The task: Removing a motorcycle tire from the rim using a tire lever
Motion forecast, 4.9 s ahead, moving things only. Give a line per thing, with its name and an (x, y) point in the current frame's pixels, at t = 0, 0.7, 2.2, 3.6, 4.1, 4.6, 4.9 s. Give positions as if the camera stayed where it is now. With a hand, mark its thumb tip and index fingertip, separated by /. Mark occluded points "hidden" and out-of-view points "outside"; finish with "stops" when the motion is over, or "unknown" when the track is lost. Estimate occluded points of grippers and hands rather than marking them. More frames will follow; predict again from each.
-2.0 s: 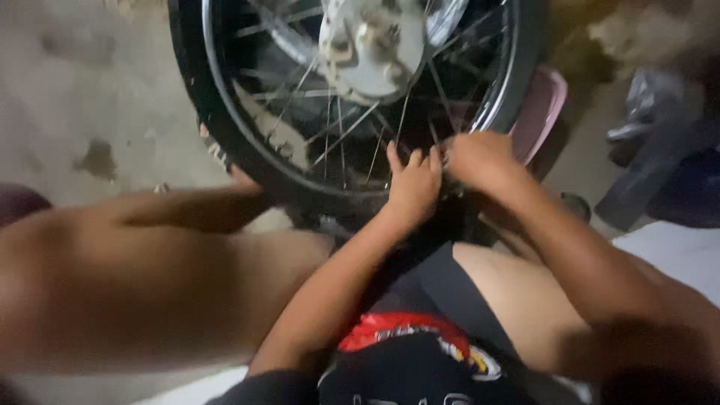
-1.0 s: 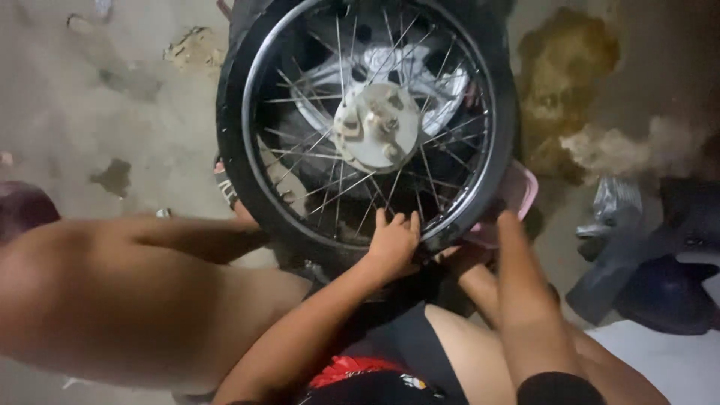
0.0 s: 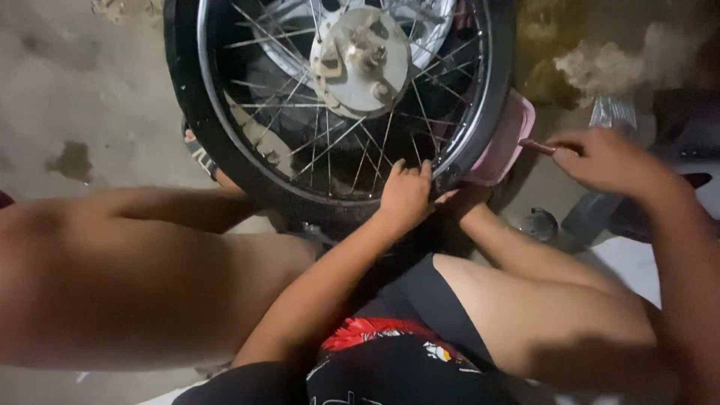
small reddish-pink hand tool: (539, 147) (444, 158) (434, 169) (422, 171) (423, 168) (421, 169) (483, 149)
left hand: (445, 201)/(427, 161) (411, 201)/(413, 174) (404, 194)/(405, 159) (423, 205)/(409, 135) (423, 201)/(407, 136) (423, 204)/(405, 138) (421, 198)/(414, 139)
right hand: (559, 154)/(543, 151) (462, 171)/(445, 158) (453, 176)/(436, 172) (429, 173)/(422, 173) (428, 171)/(420, 170) (421, 170)/(415, 171) (510, 150)/(478, 152)

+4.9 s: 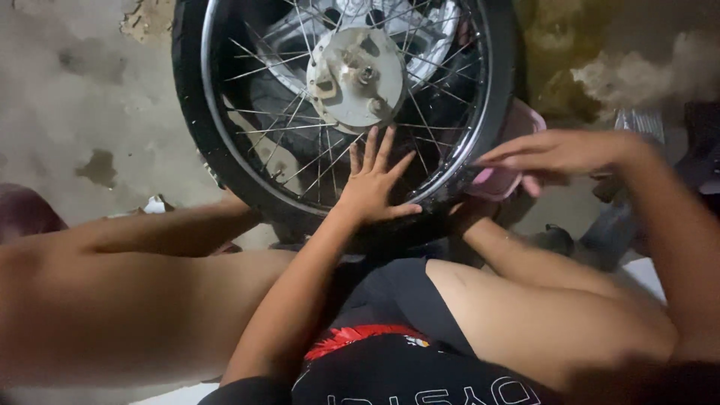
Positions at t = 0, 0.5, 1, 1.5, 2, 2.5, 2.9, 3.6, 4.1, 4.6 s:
small reddish-pink hand tool: (481, 164) hidden hidden hidden (520, 166) (447, 165) (438, 167) (441, 170) stops
left hand: (419, 212)/(413, 153) (430, 206)/(420, 153) (452, 184)/(442, 129) (411, 170)/(406, 170) (434, 204)/(396, 177) (416, 229)/(411, 173) (413, 229)/(409, 186) (408, 224)/(408, 184) (406, 226)/(407, 183) (405, 230)/(408, 193)
right hand: (509, 167)/(477, 167) (500, 173)/(509, 170) (508, 166)/(518, 164) (509, 158)/(520, 156) (529, 174)/(520, 164) (451, 174)/(445, 166) (444, 177)/(439, 170) (450, 178)/(439, 173) (451, 178)/(438, 174) (453, 179)/(448, 178)

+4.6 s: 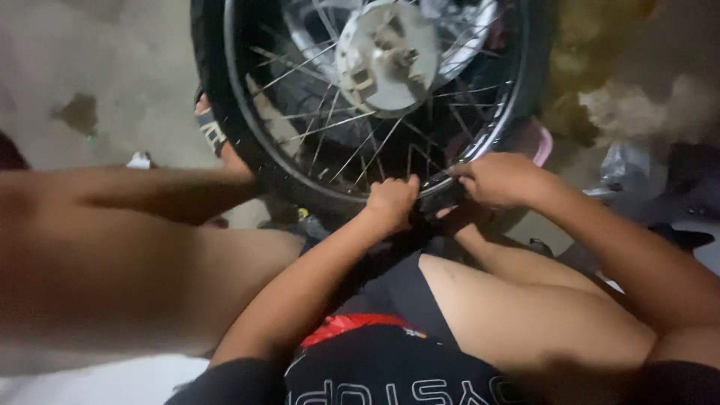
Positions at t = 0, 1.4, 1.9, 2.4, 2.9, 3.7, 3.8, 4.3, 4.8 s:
spoked motorcycle wheel with black tire: (387, 58) (393, 72) (392, 65) (393, 61) (393, 63) (391, 62) (395, 60) (389, 70) (387, 71)
small reddish-pink hand tool: (456, 172) (449, 167) (456, 169) (456, 169) (452, 166) (461, 169) (497, 168) (479, 169) (457, 169)
left hand: (403, 225)/(410, 188) (412, 203)/(416, 192) (415, 228)/(417, 191) (415, 224)/(416, 191) (416, 226)/(417, 190) (413, 225)/(416, 190) (419, 223)/(420, 186) (415, 230)/(416, 191) (414, 228)/(415, 192)
right hand: (462, 181)/(455, 179) (458, 179)/(446, 168) (460, 178)/(451, 175) (463, 175)/(456, 176) (462, 173)/(453, 170) (466, 173)/(461, 177) (505, 166)/(489, 172) (494, 173)/(472, 170) (462, 177)/(463, 179)

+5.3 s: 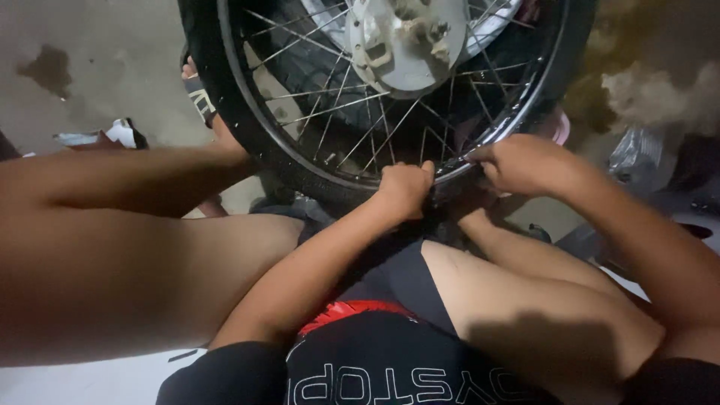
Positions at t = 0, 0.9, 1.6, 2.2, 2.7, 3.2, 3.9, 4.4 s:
small reddish-pink hand tool: (474, 156) (466, 155) (467, 156) (463, 161) (462, 166) (456, 168) (459, 163) (463, 162)
right hand: (485, 166)/(474, 164) (475, 163)/(462, 157) (474, 169)/(466, 163) (473, 169)/(458, 163) (473, 171)/(456, 171) (465, 180)/(449, 172) (472, 173)/(457, 166) (471, 173)/(455, 167)

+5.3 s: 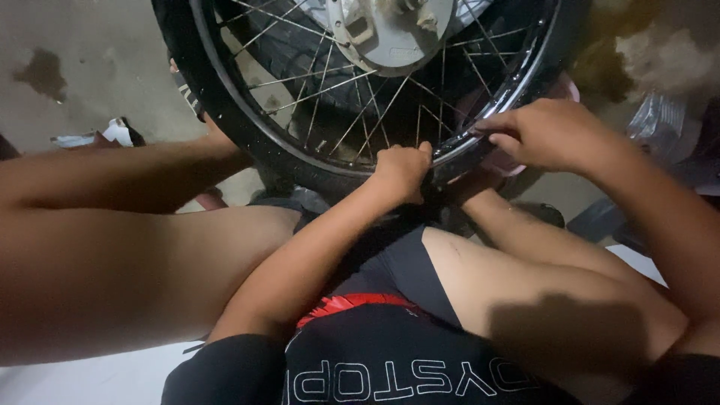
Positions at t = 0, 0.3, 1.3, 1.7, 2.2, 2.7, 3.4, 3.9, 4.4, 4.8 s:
spoked motorcycle wheel with black tire: (389, 20) (391, 22) (389, 9) (379, 9) outside outside (387, 1) outside (386, 6) (391, 8)
small reddish-pink hand tool: (480, 128) (466, 133) (464, 132) (532, 133) (529, 136) (549, 132) (590, 124) (511, 151) (485, 134) (471, 132)
left hand: (419, 206)/(420, 156) (418, 202)/(420, 158) (418, 202)/(421, 156) (423, 203)/(416, 140) (461, 182)/(468, 119) (466, 175)/(461, 117) (461, 174)/(487, 102) (417, 192)/(429, 147) (446, 192)/(446, 141) (434, 195)/(446, 139)
right hand: (493, 141)/(478, 129) (487, 152)/(466, 136) (478, 142)/(466, 137) (541, 149)/(526, 129) (535, 153)/(535, 140) (491, 102)/(496, 95) (594, 151)/(590, 116) (518, 165)/(508, 145) (495, 152)/(488, 133) (472, 149)/(470, 139)

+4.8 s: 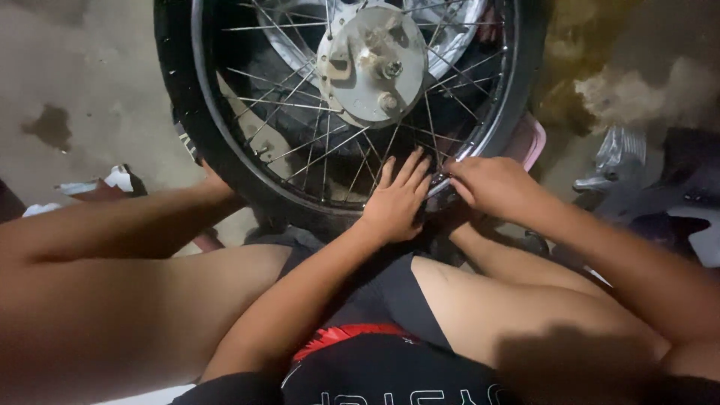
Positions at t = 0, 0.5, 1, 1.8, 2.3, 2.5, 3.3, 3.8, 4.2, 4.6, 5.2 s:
right hand: (452, 184)/(450, 175) (468, 182)/(453, 164) (456, 174)/(453, 160) (451, 176)/(454, 172) (469, 204)/(447, 175) (474, 208)/(444, 165) (454, 183)/(448, 173) (469, 186)/(447, 176) (466, 183)/(450, 177) (464, 184)/(454, 176) (469, 189)/(446, 176)

